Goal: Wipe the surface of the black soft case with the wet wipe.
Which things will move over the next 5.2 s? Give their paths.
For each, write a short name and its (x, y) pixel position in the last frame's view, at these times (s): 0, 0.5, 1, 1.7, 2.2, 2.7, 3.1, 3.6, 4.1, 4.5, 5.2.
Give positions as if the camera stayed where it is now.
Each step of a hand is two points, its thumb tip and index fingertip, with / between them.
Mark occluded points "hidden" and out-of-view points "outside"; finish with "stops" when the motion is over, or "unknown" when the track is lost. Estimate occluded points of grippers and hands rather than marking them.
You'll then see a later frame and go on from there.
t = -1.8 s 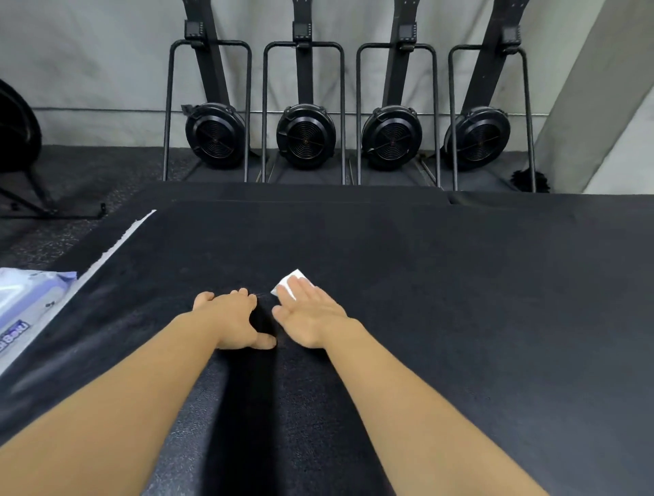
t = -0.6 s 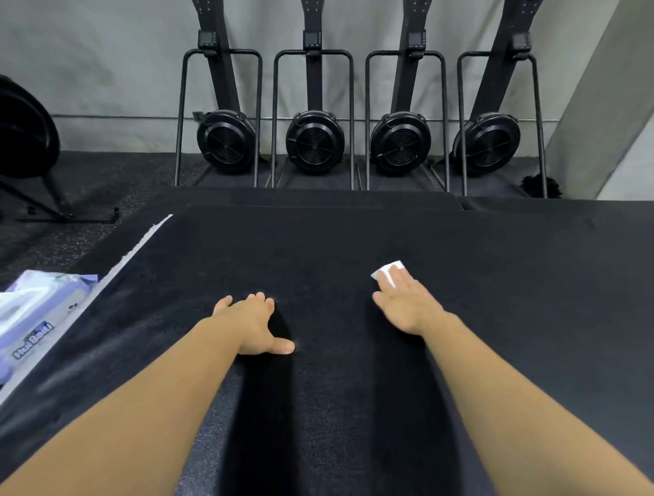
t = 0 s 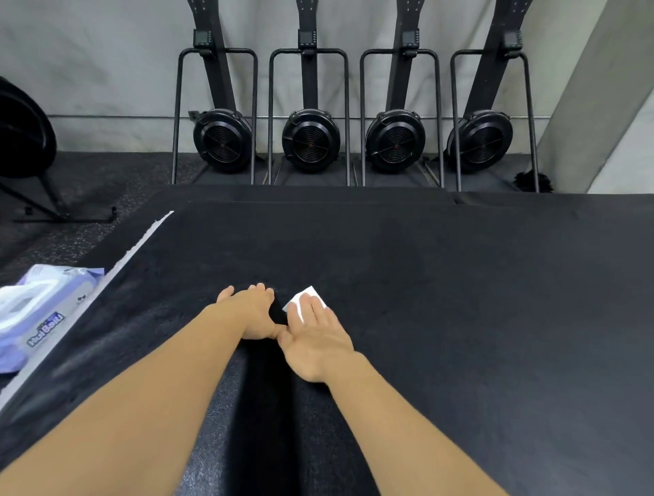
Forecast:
white wet wipe: (304, 302) (407, 269) (297, 324) (366, 316) (385, 318) (330, 347) (353, 340) (363, 344) (327, 367) (395, 347) (414, 364)
left hand: (289, 327)/(271, 286) (293, 328)/(271, 286) (268, 330)/(262, 306) (288, 387)/(264, 332) (284, 388)/(261, 330) (286, 388)/(262, 332) (284, 389)/(261, 333) (286, 389)/(262, 331) (265, 430)/(248, 364) (270, 447)/(248, 377) (268, 449)/(246, 375)
right hand: (284, 326)/(293, 298) (391, 286)/(394, 272) (276, 357)/(282, 325) (339, 339)/(348, 314) (374, 342)/(365, 326) (301, 380)/(317, 341) (340, 369)/(329, 349) (335, 373)/(350, 334) (314, 404)/(302, 375) (368, 377)/(372, 346) (402, 396)/(390, 372)

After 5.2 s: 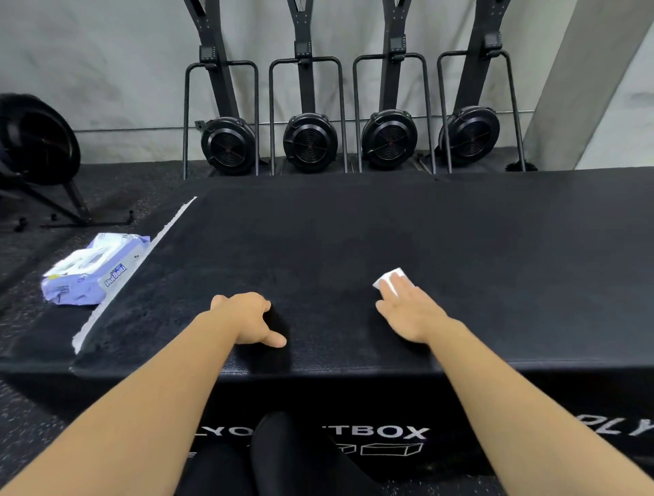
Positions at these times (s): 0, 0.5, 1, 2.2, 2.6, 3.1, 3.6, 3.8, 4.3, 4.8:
white wet wipe: (389, 279) (299, 312) (393, 294) (323, 337) (368, 343) (331, 345) (432, 336) (475, 325) (374, 326) (472, 309)
left hand: (286, 336)/(267, 297) (286, 336)/(268, 299) (286, 338)/(266, 298) (287, 339)/(279, 320) (282, 340)/(277, 324) (282, 342)/(278, 324) (326, 330)/(313, 300) (334, 333)/(326, 303) stops
right hand: (380, 299)/(373, 289) (280, 341)/(288, 312) (382, 315)/(378, 302) (302, 373)/(310, 332) (362, 383)/(349, 350) (310, 392)/(318, 341) (430, 369)/(415, 352) (464, 350)/(454, 332) (362, 356)/(359, 325) (446, 323)/(449, 307)

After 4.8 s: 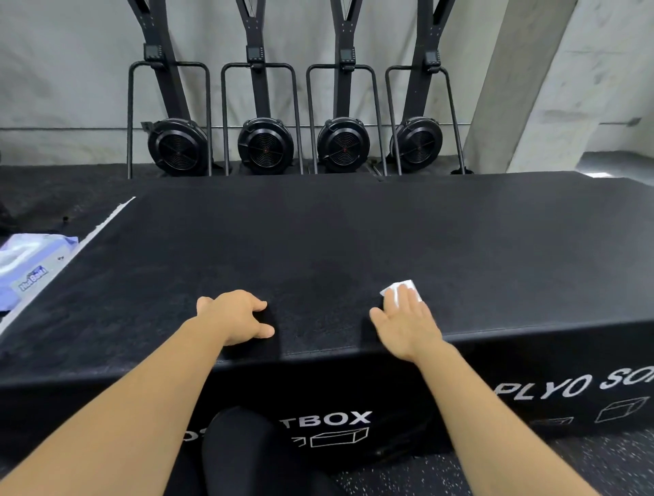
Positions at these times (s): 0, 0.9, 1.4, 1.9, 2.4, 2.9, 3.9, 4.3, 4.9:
white wet wipe: (400, 291) (385, 277) (307, 281) (379, 267) (289, 282) (379, 261) (380, 252) (296, 261) (382, 244)
left hand: (271, 324)/(265, 296) (268, 322)/(266, 298) (269, 322)/(265, 300) (269, 323)/(265, 303) (268, 323)/(262, 311) (270, 322)/(265, 299) (272, 321)/(263, 309) (269, 315)/(259, 312) (301, 289)/(266, 254)
right hand: (376, 305)/(381, 292) (362, 291)/(368, 278) (299, 300)/(291, 288) (357, 281)/(364, 268) (283, 301)/(274, 290) (358, 274)/(364, 263) (358, 264)/(365, 253) (285, 278)/(283, 266) (363, 257)/(368, 249)

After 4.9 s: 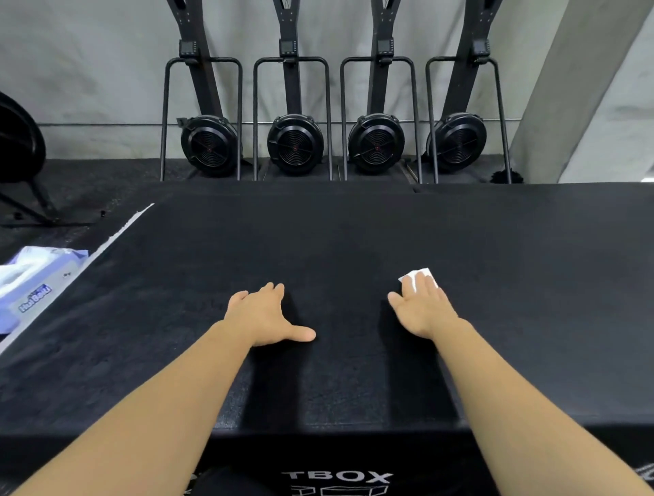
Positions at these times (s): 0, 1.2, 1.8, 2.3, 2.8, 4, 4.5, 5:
white wet wipe: (417, 278) (356, 268) (412, 255) (322, 259) (400, 245) (406, 234) (312, 236) (402, 224)
left hand: (315, 332)/(279, 283) (315, 329)/(281, 292) (316, 329)/(281, 286) (317, 330)/(282, 298) (317, 293)/(282, 284) (321, 282)/(291, 242) (320, 285)/(293, 247) (321, 284)/(292, 242)
right hand: (393, 293)/(399, 281) (332, 284)/(344, 267) (402, 268)/(397, 259) (301, 275)/(310, 260) (388, 258)/(386, 249) (386, 244)/(393, 235) (302, 248)/(302, 237) (383, 232)/(390, 226)

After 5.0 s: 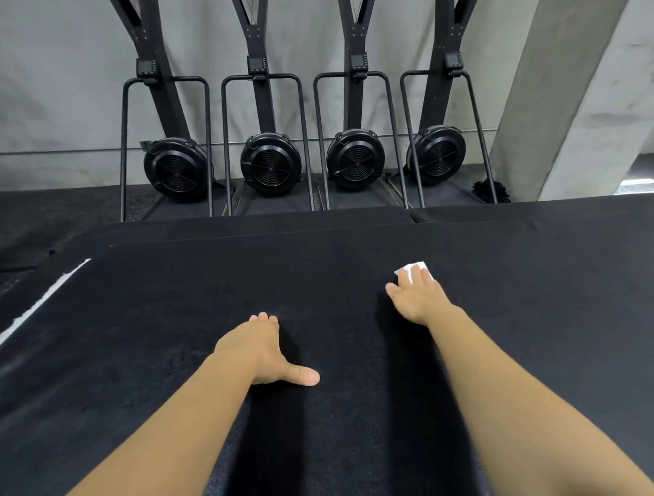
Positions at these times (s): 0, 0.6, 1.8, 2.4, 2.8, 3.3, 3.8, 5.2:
white wet wipe: (413, 271) (328, 270) (396, 252) (296, 257) (393, 242) (299, 247) (387, 234) (312, 234)
left hand: (319, 378)/(274, 308) (318, 378)/(274, 308) (332, 337)/(288, 294) (330, 340)/(301, 276) (328, 340)/(288, 281) stops
right hand: (391, 284)/(397, 273) (320, 290)/(313, 279) (385, 264)/(381, 256) (280, 270)/(283, 260) (381, 254)/(378, 247) (280, 260)/(288, 247) (376, 244)/(373, 237) (294, 244)/(301, 235)

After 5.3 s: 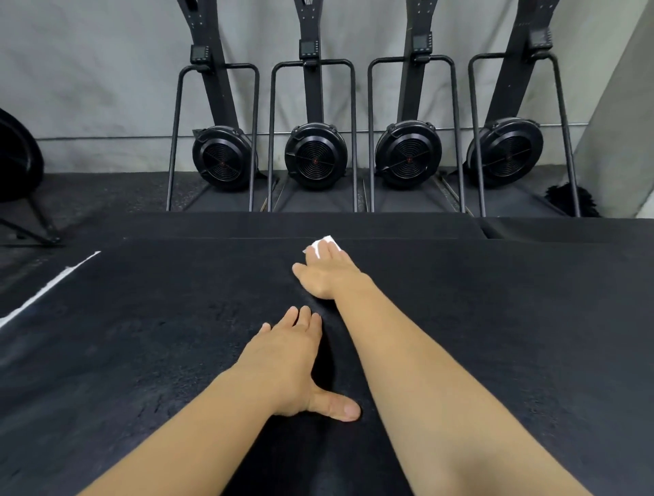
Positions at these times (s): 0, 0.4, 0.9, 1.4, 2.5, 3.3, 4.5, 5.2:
white wet wipe: (322, 246) (446, 240) (425, 251) (495, 247) (576, 293) (525, 299) (580, 291) (573, 334)
left hand: (354, 415)/(317, 306) (356, 415)/(315, 307) (360, 419)/(317, 308) (359, 415)/(319, 307) (450, 447)/(425, 343) (447, 443)/(421, 348) (442, 442)/(420, 346) (458, 468)/(437, 390)
right hand: (300, 262)/(309, 246) (431, 254)/(428, 242) (402, 268)/(406, 254) (478, 263)/(473, 250) (552, 308)/(547, 290) (516, 326)/(498, 303) (545, 300)/(551, 286) (557, 358)/(536, 329)

